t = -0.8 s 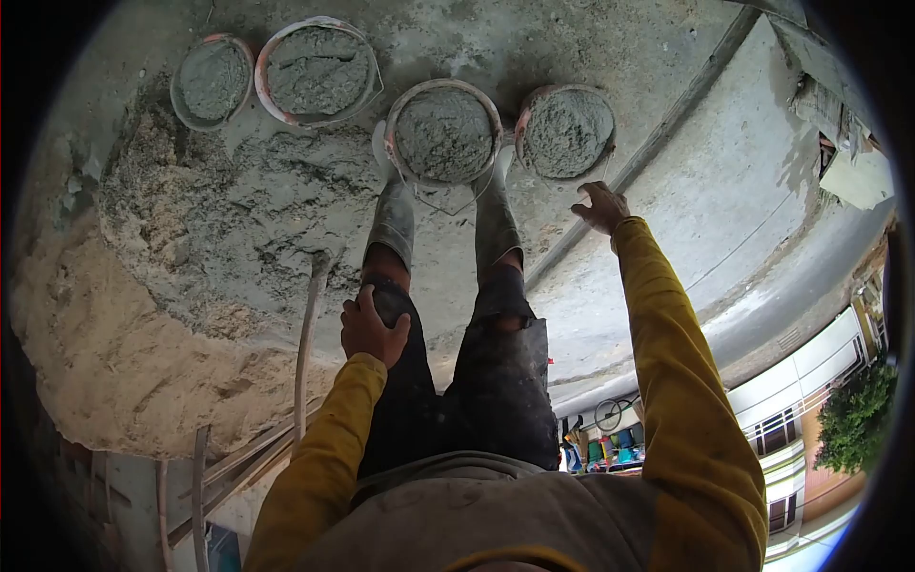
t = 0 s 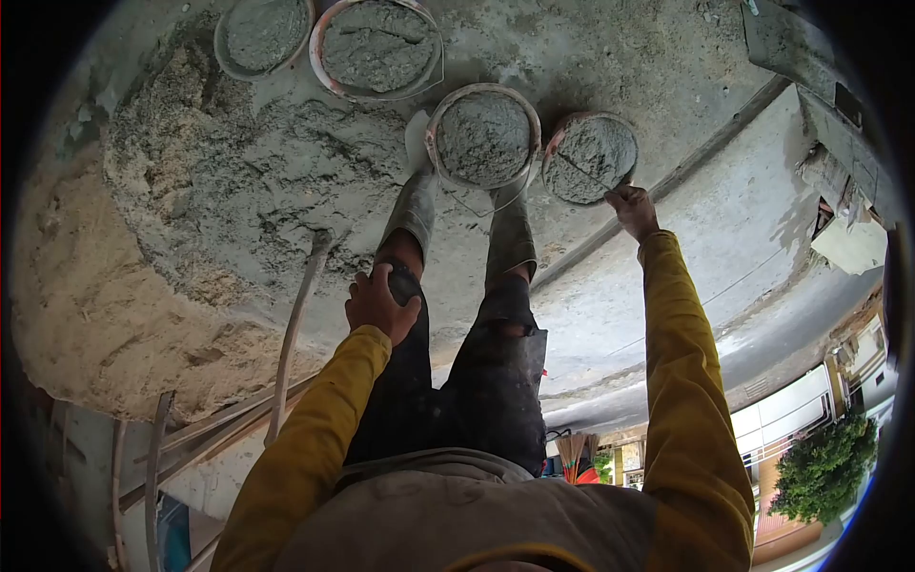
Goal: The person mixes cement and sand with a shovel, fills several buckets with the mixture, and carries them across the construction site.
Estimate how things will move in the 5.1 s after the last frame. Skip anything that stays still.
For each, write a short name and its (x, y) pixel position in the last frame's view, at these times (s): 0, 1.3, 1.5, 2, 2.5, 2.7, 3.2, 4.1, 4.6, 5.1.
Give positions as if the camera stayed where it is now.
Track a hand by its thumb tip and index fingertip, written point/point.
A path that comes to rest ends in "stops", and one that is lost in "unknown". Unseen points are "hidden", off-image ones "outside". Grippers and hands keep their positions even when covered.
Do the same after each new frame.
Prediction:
small bucket of wet mortar: (590, 157) (605, 128) (606, 128) (606, 127) (597, 131) (588, 140) (627, 213) (721, 124) hidden hidden
wide-rimmed bucket of wet mortar: (483, 137) (483, 137) (486, 134) (491, 146) (419, 205) (356, 229) (284, 300) (325, 178) (208, 42) hidden
left hand: (412, 302)/(386, 269) (498, 208)/(486, 201) (505, 209)/(487, 213) (512, 228)/(492, 224) (426, 314)/(402, 319) (341, 327)/(337, 341) (242, 361)/(250, 380) (245, 270)/(262, 289) (122, 117)/(127, 127) unknown
right hand: (604, 196)/(617, 210) (592, 190)/(599, 198) (591, 187)/(599, 204) (606, 177)/(611, 197) (606, 154)/(606, 170) (608, 158)/(605, 181) (692, 270)/(678, 299) (790, 180)/(773, 179) unknown

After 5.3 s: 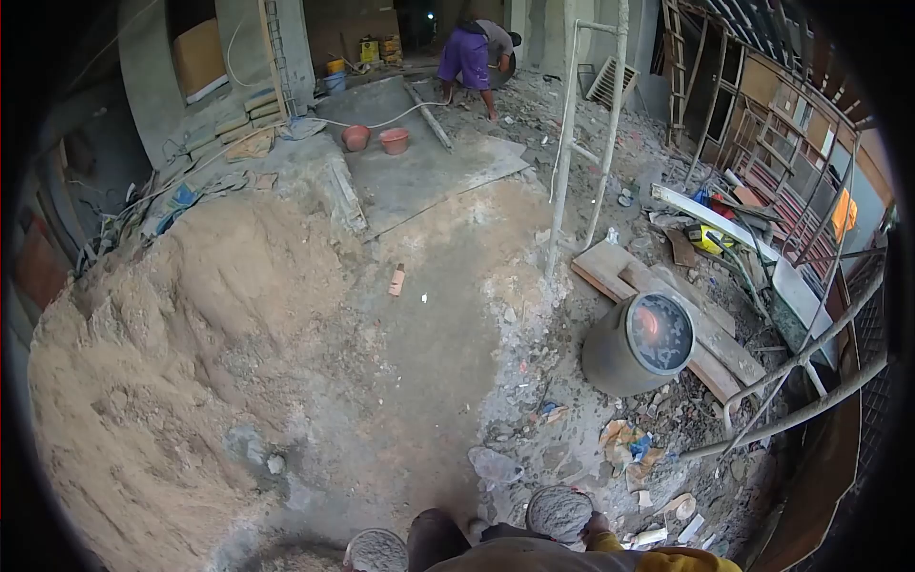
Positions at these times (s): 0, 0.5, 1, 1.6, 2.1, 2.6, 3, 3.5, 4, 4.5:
small bucket of wet mortar: (559, 513) (504, 416) (498, 363) (507, 268) (506, 233) (520, 182) (530, 175) (547, 166) (582, 157) (607, 164)
wide-rimmed bucket of wet mortar: (376, 552) (338, 450) (336, 322) (389, 218) (403, 187) (423, 150) (446, 146) (467, 126) (507, 116) (545, 121)
left hand: (333, 550)/(339, 564) (305, 437)/(308, 448) (302, 313)/(303, 318) (369, 204)/(370, 208) (388, 171)/(387, 175) (408, 135)/(406, 137) (433, 132)/(430, 132) (460, 114)/(456, 112) (498, 101)/(497, 100) (536, 110)/(535, 108)
right hand: (592, 510)/(588, 519) (538, 414)/(532, 420) (515, 365)/(515, 371) (533, 271)/(525, 272) (522, 237)/(512, 237) (537, 189)/(530, 185) (548, 177)/(541, 176) (566, 167)/(560, 166) (590, 159)/(586, 157) (617, 165)/(614, 163)

